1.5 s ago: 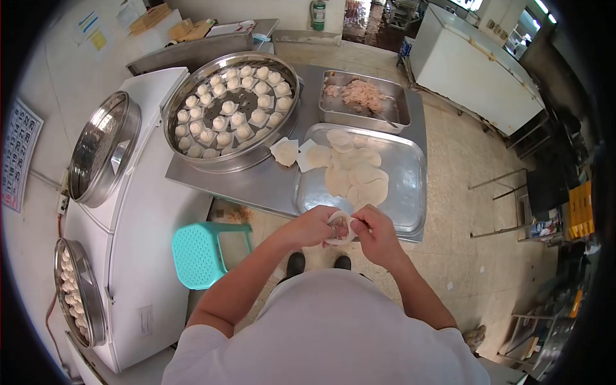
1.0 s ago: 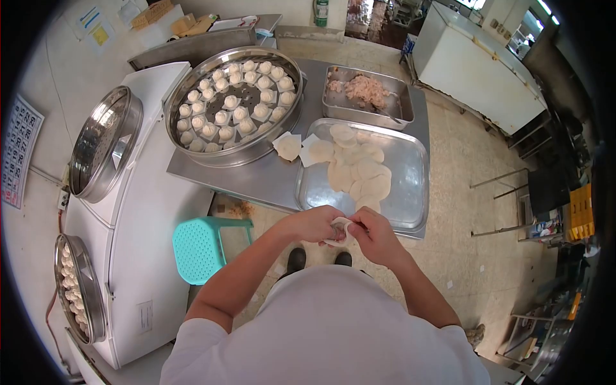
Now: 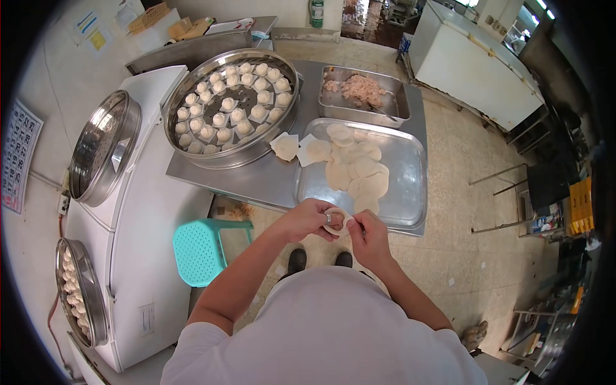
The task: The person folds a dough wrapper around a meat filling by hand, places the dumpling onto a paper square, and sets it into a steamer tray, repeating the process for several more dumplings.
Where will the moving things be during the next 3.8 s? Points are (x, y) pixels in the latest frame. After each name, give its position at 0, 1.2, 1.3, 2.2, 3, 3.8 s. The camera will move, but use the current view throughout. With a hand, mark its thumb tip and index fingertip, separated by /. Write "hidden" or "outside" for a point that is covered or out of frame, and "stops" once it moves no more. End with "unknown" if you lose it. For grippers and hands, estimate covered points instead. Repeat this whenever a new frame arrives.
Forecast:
pleated dumpling: (336, 221) (334, 206) (335, 207) (336, 223) (335, 214) (339, 211)
left hand: (340, 221)/(344, 216) (336, 201)/(342, 198) (338, 203)/(344, 198) (337, 223)/(346, 219) (326, 194)/(336, 205) (335, 180)/(349, 199)
right hand: (351, 222)/(353, 224) (347, 210)/(346, 200) (348, 211)/(346, 202) (348, 222)/(349, 219) (344, 216)/(345, 213) (348, 213)/(348, 209)

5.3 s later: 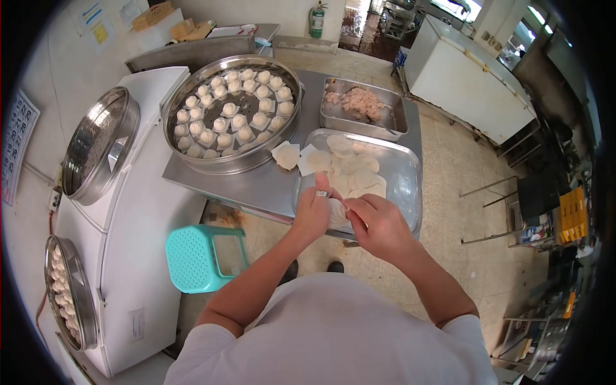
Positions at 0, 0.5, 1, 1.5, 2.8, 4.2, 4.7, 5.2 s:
pleated dumpling: (336, 212) (334, 208) (330, 212) (332, 221) (335, 230) (376, 232) (424, 197) (404, 176)
left hand: (318, 172)/(340, 208) (305, 167)/(341, 196) (303, 163)/(338, 202) (314, 173)/(343, 211) (308, 186)/(343, 219) (345, 185)/(385, 208) (383, 182)/(411, 201) (387, 172)/(394, 187)
right hand: (352, 217)/(352, 212) (352, 214)/(351, 208) (350, 214)/(344, 210) (348, 229)/(343, 221) (346, 227)/(349, 221) (382, 243)/(387, 218) (421, 203)/(418, 186) (408, 167)/(396, 167)

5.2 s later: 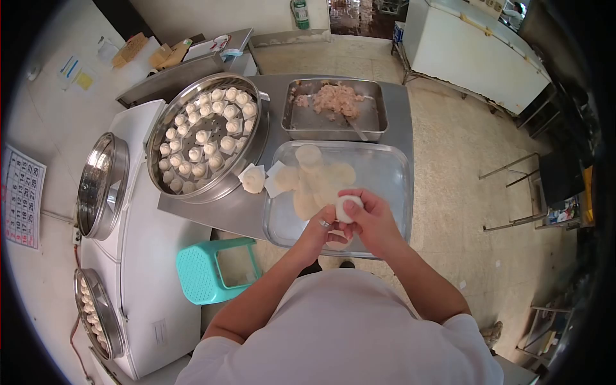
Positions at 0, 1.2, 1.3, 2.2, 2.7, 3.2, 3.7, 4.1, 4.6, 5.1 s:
pleated dumpling: (347, 208) (349, 223) (354, 224) (405, 226) (403, 229) (379, 213) (378, 214) (383, 219) (378, 219) (378, 219)
white paper square: hidden hidden hidden (383, 210) (380, 216) (373, 218) (374, 219) (379, 221) (375, 222) (372, 222)
left hand: (327, 205)/(348, 215) (273, 166)/(269, 161) (270, 165)/(267, 162) (373, 203)/(381, 197) (360, 221)/(366, 217) (358, 225)/(368, 215) (357, 224)/(367, 216) (364, 224)/(380, 211) (342, 239)/(348, 220) (331, 254)/(331, 243)
right hand: (349, 198)/(340, 196) (346, 213)/(343, 213) (351, 213)/(348, 214) (403, 226)/(404, 217) (398, 231)/(408, 223) (378, 220)/(382, 206) (377, 222)/(382, 207) (380, 224)/(387, 212) (384, 225)/(379, 213) (379, 227)/(380, 210)

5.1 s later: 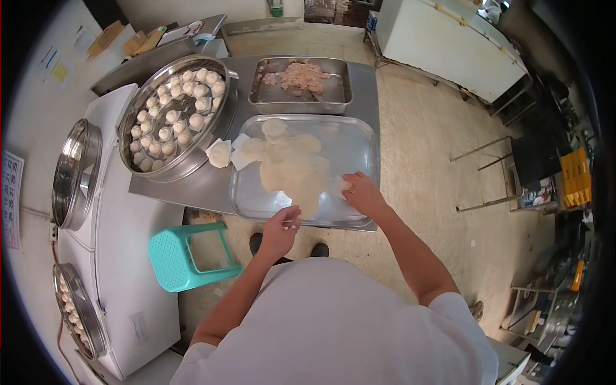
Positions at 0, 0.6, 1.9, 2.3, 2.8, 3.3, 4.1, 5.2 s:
pleated dumpling: (344, 186) (224, 204) (152, 126) (148, 127) (148, 127) (153, 127) stops
white paper square: (338, 190) (218, 208) (152, 130) (147, 131) (149, 130) (151, 131) stops
left hand: (298, 221)/(297, 210) (200, 189)/(227, 194) (139, 150)/(137, 149) (142, 151)/(138, 148) (143, 151)/(139, 148) (143, 152)/(139, 148) (142, 152)/(138, 148) (134, 174)/(129, 166)
right hand: (346, 193)/(346, 177) (224, 213)/(219, 194) (149, 125)/(148, 123) (147, 124)/(148, 120) (156, 134)/(157, 129) (155, 128)/(153, 125) (153, 126)/(153, 123) (174, 129)/(174, 124)

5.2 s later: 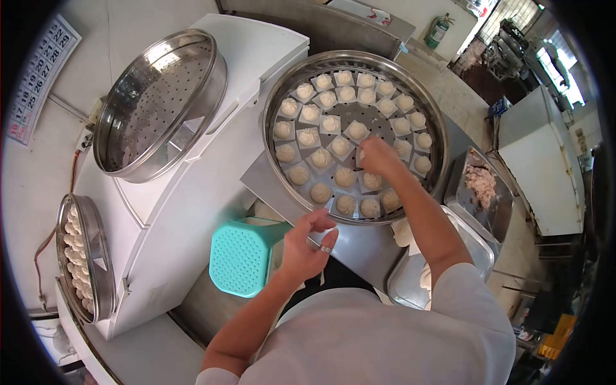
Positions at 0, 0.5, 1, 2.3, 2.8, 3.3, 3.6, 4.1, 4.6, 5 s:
round dough wrapper: hidden hidden hidden (459, 278) (478, 298) (471, 284) (471, 275) (467, 281) (460, 271) (451, 260)
left hand: (332, 231)/(324, 210) (309, 268)/(299, 250) (311, 269)/(301, 251) (430, 308)/(431, 301) (482, 293)/(479, 293) (470, 286)/(469, 284) (469, 273)/(472, 270) (470, 275)/(465, 275) (462, 259)/(459, 260) (456, 261)/(453, 258)
right hand: (366, 160)/(364, 151) (343, 151)/(338, 142) (370, 159)/(368, 148) (458, 282)/(463, 273) (485, 297)/(483, 294) (478, 289)/(476, 286) (479, 280)/(478, 279) (479, 278)/(474, 282) (469, 276)/(472, 266) (491, 243)/(490, 236)

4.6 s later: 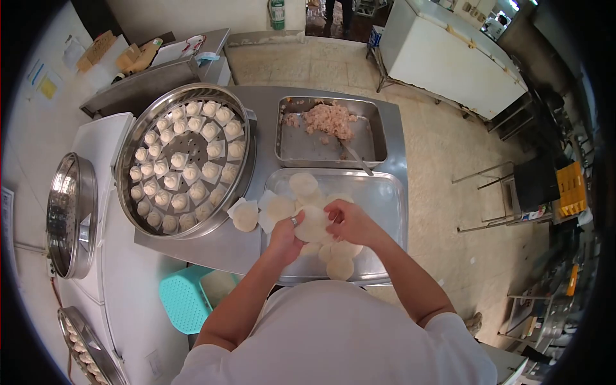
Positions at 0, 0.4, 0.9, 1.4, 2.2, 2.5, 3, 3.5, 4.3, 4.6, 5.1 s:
round dough wrapper: (312, 223) (299, 218) (312, 221) (315, 198) (296, 193) (291, 193) (279, 189) (281, 162) (291, 150) (292, 148) (304, 149)
metal filling spatula: (355, 158) (349, 149) (365, 138) (362, 151) (314, 139) (311, 139) (308, 153) (315, 148) (318, 150) (326, 155) (326, 155)
portion of minced meat filling: hidden hidden hidden (332, 148) (286, 151) (286, 151) (283, 154) (287, 140) (289, 149) (291, 150) (303, 150)
left hand: (302, 211)/(313, 212) (302, 216)/(305, 213) (305, 207)/(313, 213) (314, 183)/(325, 190) (294, 182)/(306, 186) (289, 182)/(301, 185) (274, 179)/(287, 181) (266, 150)/(282, 148) (275, 136)/(288, 136) (275, 133)/(289, 133) (291, 136)/(304, 134)
right hand: (327, 223)/(327, 210) (364, 169)/(361, 162) (385, 141)/(382, 141) (386, 148)/(382, 151) (335, 141)/(331, 142) (333, 140)/(327, 139) (324, 151)/(319, 151) (333, 154)/(328, 149) (353, 182)/(337, 162) (353, 182)/(340, 165) (356, 183)/(344, 163)

